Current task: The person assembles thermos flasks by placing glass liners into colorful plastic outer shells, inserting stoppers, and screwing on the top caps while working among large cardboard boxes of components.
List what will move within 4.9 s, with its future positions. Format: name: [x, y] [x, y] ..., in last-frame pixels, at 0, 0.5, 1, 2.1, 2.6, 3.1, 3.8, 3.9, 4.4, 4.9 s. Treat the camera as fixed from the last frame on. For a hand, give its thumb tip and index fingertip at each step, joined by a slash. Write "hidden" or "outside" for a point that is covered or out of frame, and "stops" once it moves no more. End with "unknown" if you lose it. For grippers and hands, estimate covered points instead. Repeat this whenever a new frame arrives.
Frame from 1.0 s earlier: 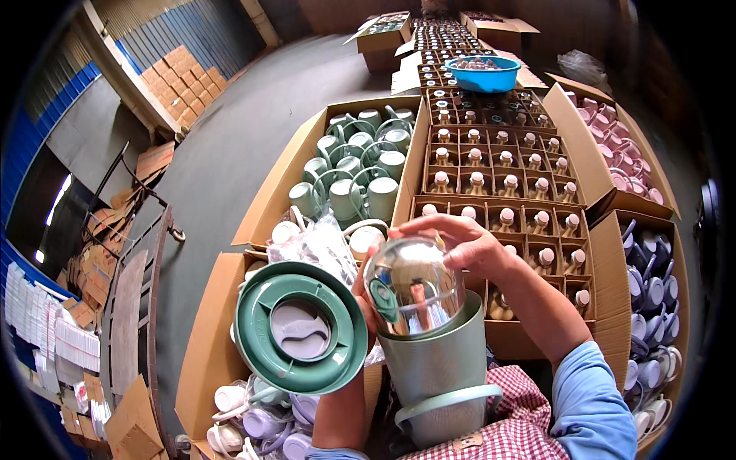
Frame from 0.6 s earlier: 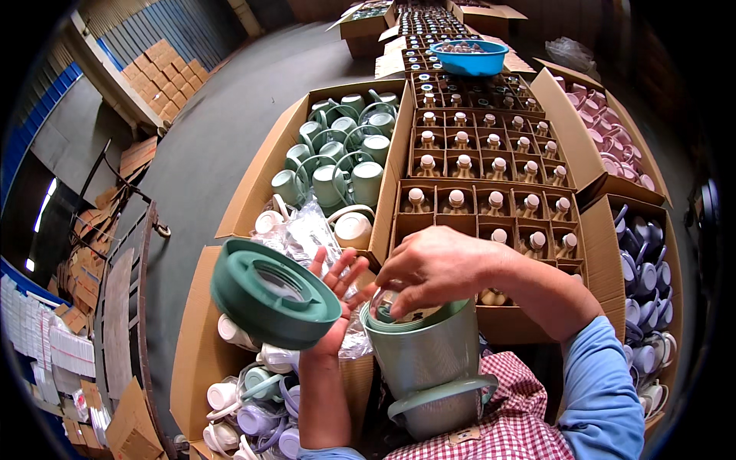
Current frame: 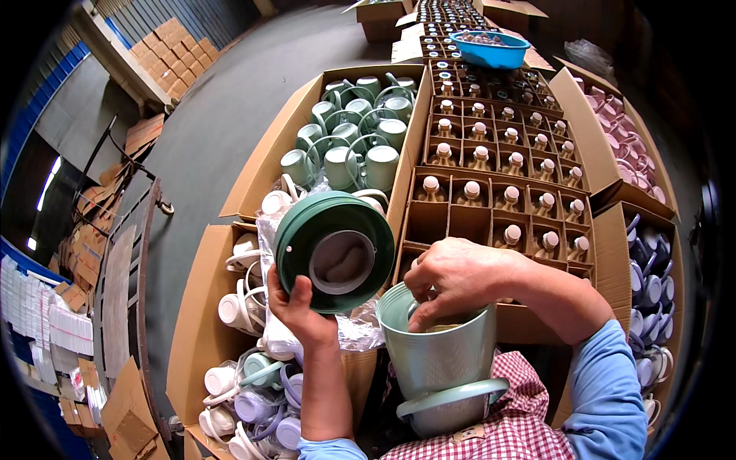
dark green round screw cap: [333, 252] [432, 282] [442, 281] [452, 278] [440, 288] [444, 279] [445, 278] [435, 287] [433, 294] [495, 334]
light green thermos shell with handle: [443, 360] [447, 358] [450, 360] [453, 356] [445, 356] [450, 357] [446, 359] [443, 358] [438, 362] [475, 375]
left hand: [299, 281]/[290, 252] [433, 321]/[420, 281] [450, 315]/[437, 283] [445, 310]/[443, 287] [427, 309]/[428, 295] [449, 303]/[443, 287] [458, 307]/[451, 287] [446, 321]/[454, 291] [407, 318]/[411, 295] [444, 305]/[465, 307]
right hand: [421, 322]/[431, 296] [448, 238]/[435, 253] [457, 248]/[444, 255] [484, 210]/[414, 216] [502, 230]/[421, 227] [494, 211]/[414, 228] [496, 219]/[423, 244] [495, 230]/[425, 251] [462, 241]/[439, 264] [496, 327]/[492, 307]

